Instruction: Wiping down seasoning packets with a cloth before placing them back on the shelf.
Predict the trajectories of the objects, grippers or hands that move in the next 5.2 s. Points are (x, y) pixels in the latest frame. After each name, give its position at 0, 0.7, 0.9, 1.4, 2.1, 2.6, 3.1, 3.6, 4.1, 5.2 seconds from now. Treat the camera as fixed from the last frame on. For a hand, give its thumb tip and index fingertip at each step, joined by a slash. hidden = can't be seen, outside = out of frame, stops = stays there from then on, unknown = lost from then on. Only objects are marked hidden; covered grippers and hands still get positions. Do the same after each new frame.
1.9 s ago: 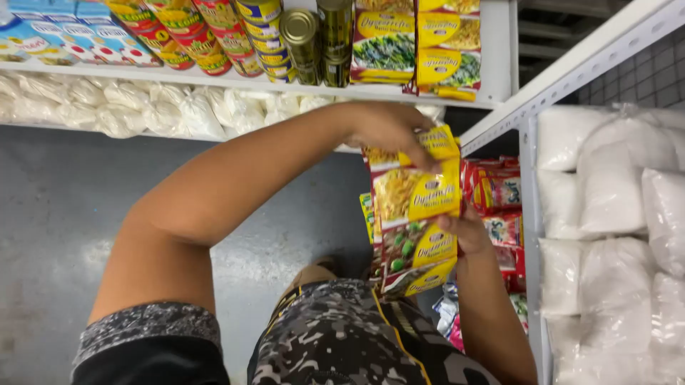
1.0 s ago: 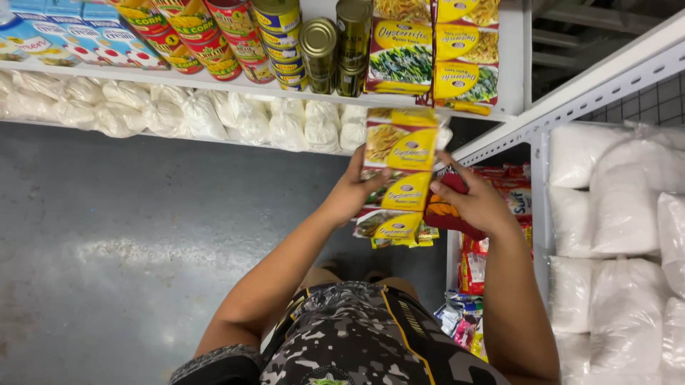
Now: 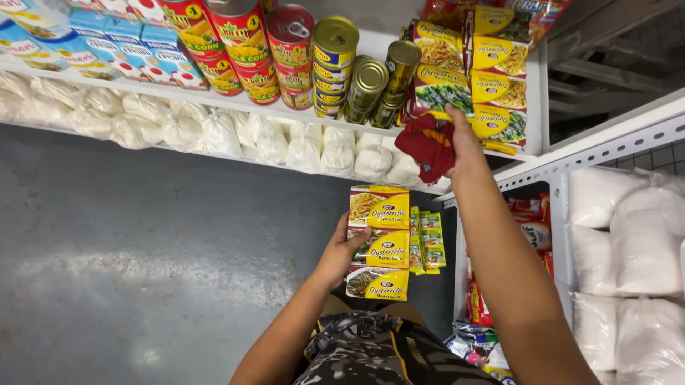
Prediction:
strip of small yellow oyster sauce packets: (379, 243) (372, 249) (373, 251) (372, 252) (422, 183) (400, 153) hidden hidden hidden hidden
strip of large Oysterrific oyster sauce packets: (440, 71) (447, 68) (444, 62) (439, 59) (439, 75) (456, 152) (429, 192) (463, 107) (453, 66) (449, 69)
dark red cloth: (427, 148) (427, 117) (427, 112) (437, 96) (441, 126) (442, 234) (422, 283) (431, 210) (418, 148) (418, 143)
left hand: (374, 231)/(361, 209) (357, 239)/(355, 221) (359, 240)/(357, 223) (361, 239)/(348, 224) (413, 157)/(400, 145) (402, 160)/(391, 155) (404, 191)/(394, 165) (431, 104)/(416, 82) (429, 57)/(409, 38) (423, 53)/(406, 55)
right hand: (446, 100)/(430, 118) (452, 92)/(439, 94) (454, 90)/(439, 93) (450, 84)/(437, 83) (462, 109)/(452, 109) (457, 206)/(455, 205) (433, 258)/(432, 247) (446, 178)/(444, 166) (439, 126)/(429, 125) (444, 117)/(429, 122)

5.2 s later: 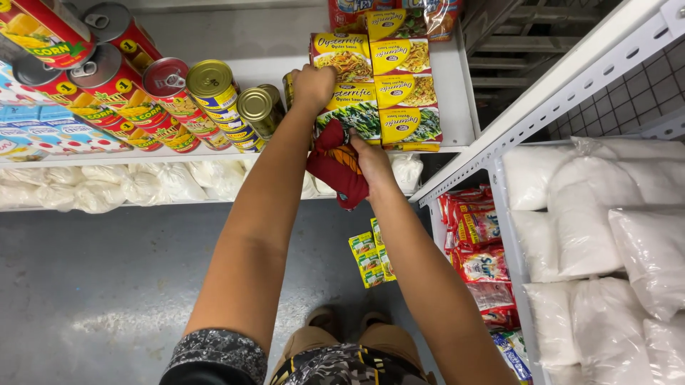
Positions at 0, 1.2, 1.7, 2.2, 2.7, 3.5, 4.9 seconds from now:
dark red cloth: (337, 164) (341, 174) (323, 187) (338, 184) (315, 190) (308, 193) (408, 277)
small gold-topped can: (291, 86) hidden hidden hidden (298, 104) (300, 108) hidden
left hand: (328, 71)/(318, 74) (295, 54)/(293, 55) unknown
right hand: (354, 133)/(345, 140) (349, 136)/(340, 148) (317, 148)/(306, 151) (329, 155)/(330, 145) (295, 175)/(308, 135) (290, 175)/(311, 141) (400, 260)/(414, 256)

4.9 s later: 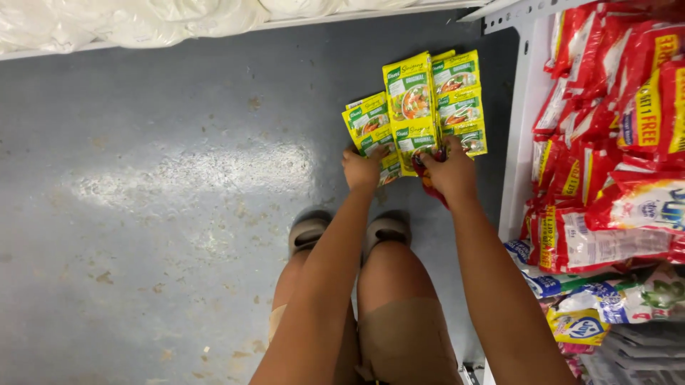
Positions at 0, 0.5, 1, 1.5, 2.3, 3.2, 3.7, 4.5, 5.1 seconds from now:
dark red cloth: (430, 180) (433, 176) (418, 188) (413, 256) (445, 378) hidden hidden hidden hidden
strip of large Knorr Sinigang packets: (412, 113) (402, 121) (399, 142) (380, 199) (390, 329) hidden hidden hidden outside
left hand: (382, 146)/(354, 151) (377, 152)/(349, 128) (377, 145)/(371, 151) (362, 205)/(375, 204) unknown
right hand: (421, 155)/(443, 143) (406, 147)/(431, 149) (394, 165)/(416, 160) (382, 238)/(396, 243) (428, 356)/(413, 330) unknown

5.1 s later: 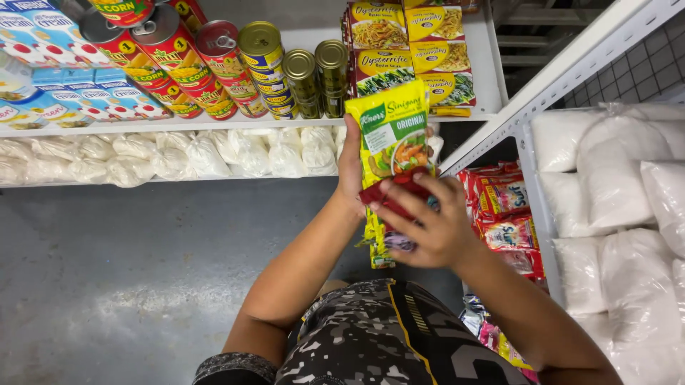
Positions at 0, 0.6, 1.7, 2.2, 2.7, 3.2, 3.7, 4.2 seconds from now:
dark red cloth: (398, 201) (433, 141) (390, 219) (449, 240) (465, 201) (474, 141) (404, 170) (406, 212)
strip of large Knorr Sinigang packets: (394, 150) (400, 183) (373, 154) (394, 191) (420, 169) (404, 179) (374, 158) (376, 151)
left hand: (344, 116)/(411, 110) (361, 130)/(419, 136) (316, 131)/(388, 114) (334, 127)/(407, 124) (380, 162)/(412, 174) (395, 187)/(401, 179) (369, 149)/(407, 147) (363, 142)/(382, 120)
right hand: (386, 251)/(369, 204) (417, 158)/(418, 121) (380, 234)/(369, 211) (448, 217)/(408, 199) (439, 189)/(428, 166) (445, 138)/(472, 119) (385, 193)/(381, 158) (385, 229)/(378, 207)

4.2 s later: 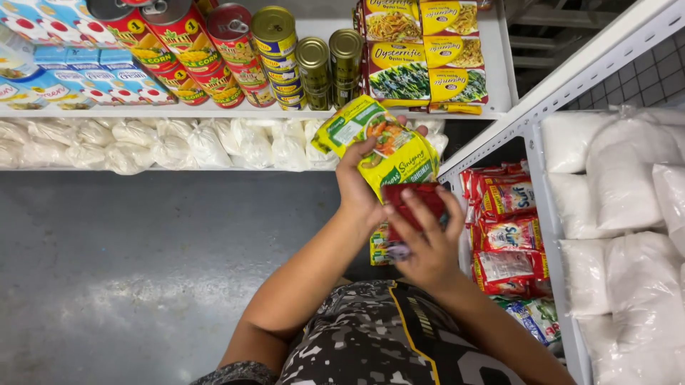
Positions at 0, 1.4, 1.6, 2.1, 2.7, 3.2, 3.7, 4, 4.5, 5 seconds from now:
dark red cloth: (412, 214) (423, 207) (456, 207) (408, 221) (453, 214) (453, 237) (407, 225) (382, 229) (371, 255) (391, 252)
strip of large Knorr Sinigang packets: (385, 150) (369, 142) (385, 158) (360, 140) (405, 185) (408, 206) (471, 196) (450, 176) (399, 166) (401, 175)
left hand: (373, 140)/(392, 119) (372, 154)/(379, 146) (394, 153)/(404, 140) (379, 160)/(380, 150) (404, 160)/(441, 156) (424, 167)/(402, 177) (403, 186)/(413, 178) (384, 191)/(420, 195) (369, 196)/(412, 179) (386, 185)/(435, 188)
right hand: (390, 230)/(385, 207) (398, 218)/(405, 195) (446, 200)/(453, 171) (384, 235)/(392, 208) (449, 194)/(438, 189) (425, 235)/(415, 214) (408, 243)/(418, 215) (378, 258)/(398, 214) (362, 285)/(354, 244) (387, 284)/(378, 248)

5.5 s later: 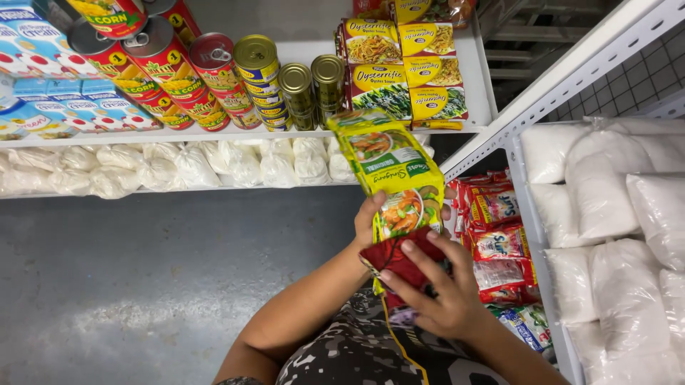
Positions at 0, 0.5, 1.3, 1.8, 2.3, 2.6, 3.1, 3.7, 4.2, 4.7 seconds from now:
dark red cloth: (405, 267) (422, 249) (440, 254) (448, 231) (446, 196) (436, 204) (456, 206) (491, 172) (385, 198) (456, 292)
strip of large Knorr Sinigang packets: (398, 182) (394, 189) (402, 201) (396, 208) (401, 218) (424, 255) (430, 245) (422, 201) (387, 153) (399, 220)
left hand: (381, 198)/(434, 176) (385, 195)/(429, 184) (417, 281)/(421, 256) (412, 268)/(430, 236) (391, 269)/(395, 259) (392, 287)/(390, 289) (379, 290)/(417, 267) (403, 248)/(431, 224) (369, 200)/(414, 192) (375, 266)/(414, 250)
right hand: (397, 295)/(384, 271) (405, 272)/(405, 247) (412, 280)/(410, 269) (424, 273)/(421, 232) (430, 213)/(426, 192) (422, 219)/(391, 204) (446, 213)/(406, 192) (449, 192)/(448, 143) (360, 238)/(369, 182) (460, 370)/(467, 317)

